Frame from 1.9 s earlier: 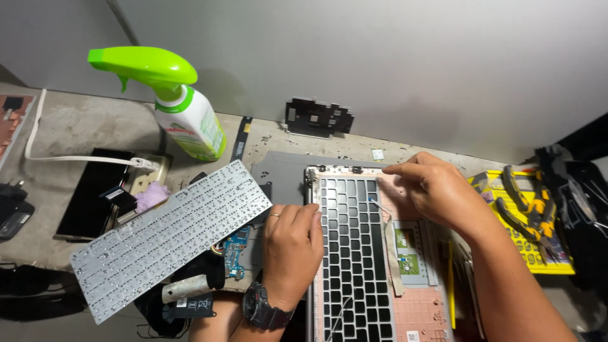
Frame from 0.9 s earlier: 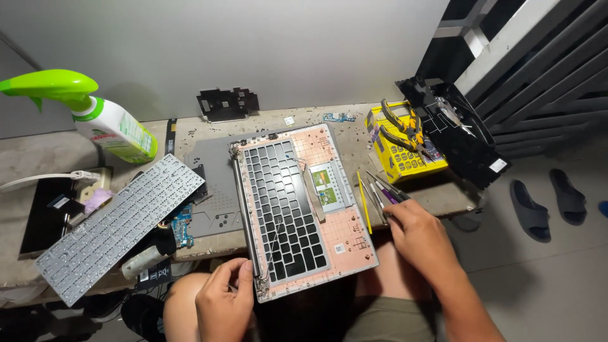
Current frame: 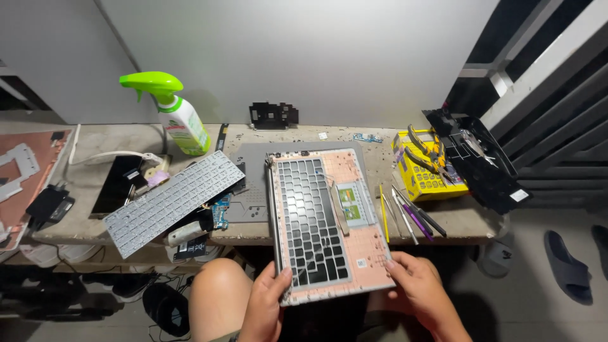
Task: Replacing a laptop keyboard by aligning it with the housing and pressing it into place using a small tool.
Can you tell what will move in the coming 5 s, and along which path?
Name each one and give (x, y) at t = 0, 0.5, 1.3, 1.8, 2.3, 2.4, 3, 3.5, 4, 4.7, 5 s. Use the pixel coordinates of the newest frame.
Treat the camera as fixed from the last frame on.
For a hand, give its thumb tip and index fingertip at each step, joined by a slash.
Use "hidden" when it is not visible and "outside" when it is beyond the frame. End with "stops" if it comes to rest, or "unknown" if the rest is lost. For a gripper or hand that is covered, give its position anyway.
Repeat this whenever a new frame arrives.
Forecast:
pink laptop housing with keyboard grid: (328, 225) (342, 275) (335, 273) (334, 268) (337, 268) (336, 268) (334, 268) (336, 266) stops
left hand: (290, 271)/(300, 257) (298, 332)/(305, 313) (291, 313)/(307, 303) (292, 312)/(308, 308) (291, 314)/(305, 310) (290, 313)/(302, 313) (287, 310)/(293, 298) (287, 307)/(299, 295) (288, 309)/(299, 311) (289, 309)/(302, 312) (289, 308)/(303, 307)
right hand: (387, 265)/(378, 264) (394, 293)/(380, 280) (308, 193)/(304, 192) (277, 178)/(274, 179) (276, 168)/(283, 174) (283, 165)/(284, 171) (314, 196)/(312, 190) (317, 198)/(309, 198) (316, 196)/(311, 194) (313, 197)/(308, 193) (311, 197)/(312, 186)

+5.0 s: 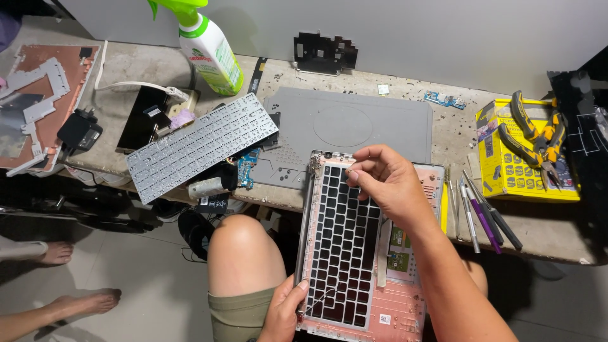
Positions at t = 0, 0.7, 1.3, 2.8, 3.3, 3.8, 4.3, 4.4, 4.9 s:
left hand: (305, 281)/(320, 282) (305, 281)/(321, 274) (304, 281)/(321, 273) (304, 281)/(321, 271) (304, 281)/(322, 270) (305, 281)/(322, 269) (305, 281)/(322, 274) stops
right hand: (351, 173)/(354, 159) (355, 178)/(351, 172) (357, 179)/(360, 163) (343, 174)/(338, 173) (332, 170)/(328, 169) (333, 168)/(332, 166) (333, 166)/(327, 165) (333, 166)/(324, 165) (331, 156)/(324, 150)

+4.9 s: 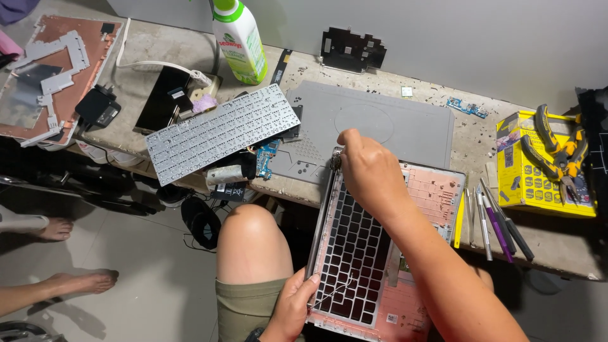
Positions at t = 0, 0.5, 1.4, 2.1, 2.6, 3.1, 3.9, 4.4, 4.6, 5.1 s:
pink laptop housing with keyboard grid: (382, 243) (383, 244) (368, 245) (370, 246) (370, 247) (380, 248) stops
metal tweezers: (470, 214) (470, 214) (470, 214) (469, 207) (494, 167) (429, 143) (372, 151) (368, 150) (368, 148) (371, 153)
right hand: (355, 153)/(349, 146) (351, 152)/(357, 156) (511, 216)/(514, 211) (480, 232)/(479, 220) (519, 177)/(519, 160) (423, 140)/(422, 139) (364, 156)/(367, 150) (363, 153)/(364, 148) (363, 152)/(363, 148) (361, 157)/(365, 152)

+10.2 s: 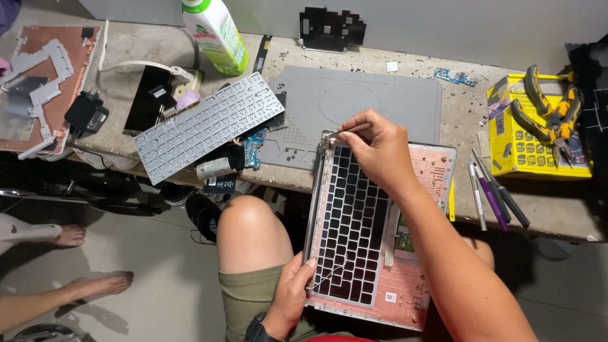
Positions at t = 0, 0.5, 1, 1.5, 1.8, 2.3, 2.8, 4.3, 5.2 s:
metal tweezers: (350, 130) (350, 129) (349, 131) (350, 132) (348, 133) (348, 133) (351, 131) (349, 132) (375, 138)
right hand: (342, 134)/(343, 132) (344, 133)/(344, 132) (341, 135)/(342, 132) (345, 136)/(344, 132) (341, 139)/(341, 135) (339, 141)/(340, 135) (345, 136)/(346, 131) (341, 138)/(342, 133) (364, 138)/(369, 139)

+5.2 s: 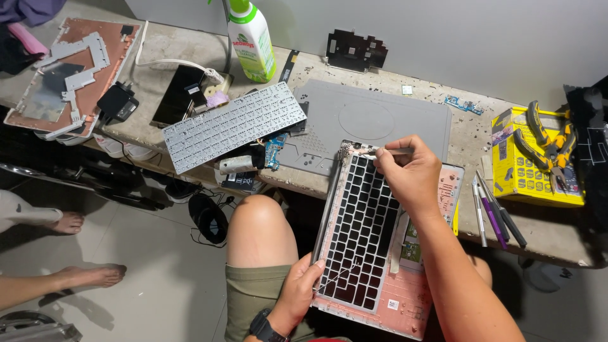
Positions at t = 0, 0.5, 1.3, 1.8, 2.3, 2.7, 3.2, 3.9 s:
right hand: (381, 150)/(385, 151) (389, 153)/(396, 149) (378, 155)/(396, 131) (376, 154)/(394, 135) (376, 155)/(392, 136) (375, 155)/(391, 136) (375, 154)/(391, 136) (372, 154)/(388, 140)

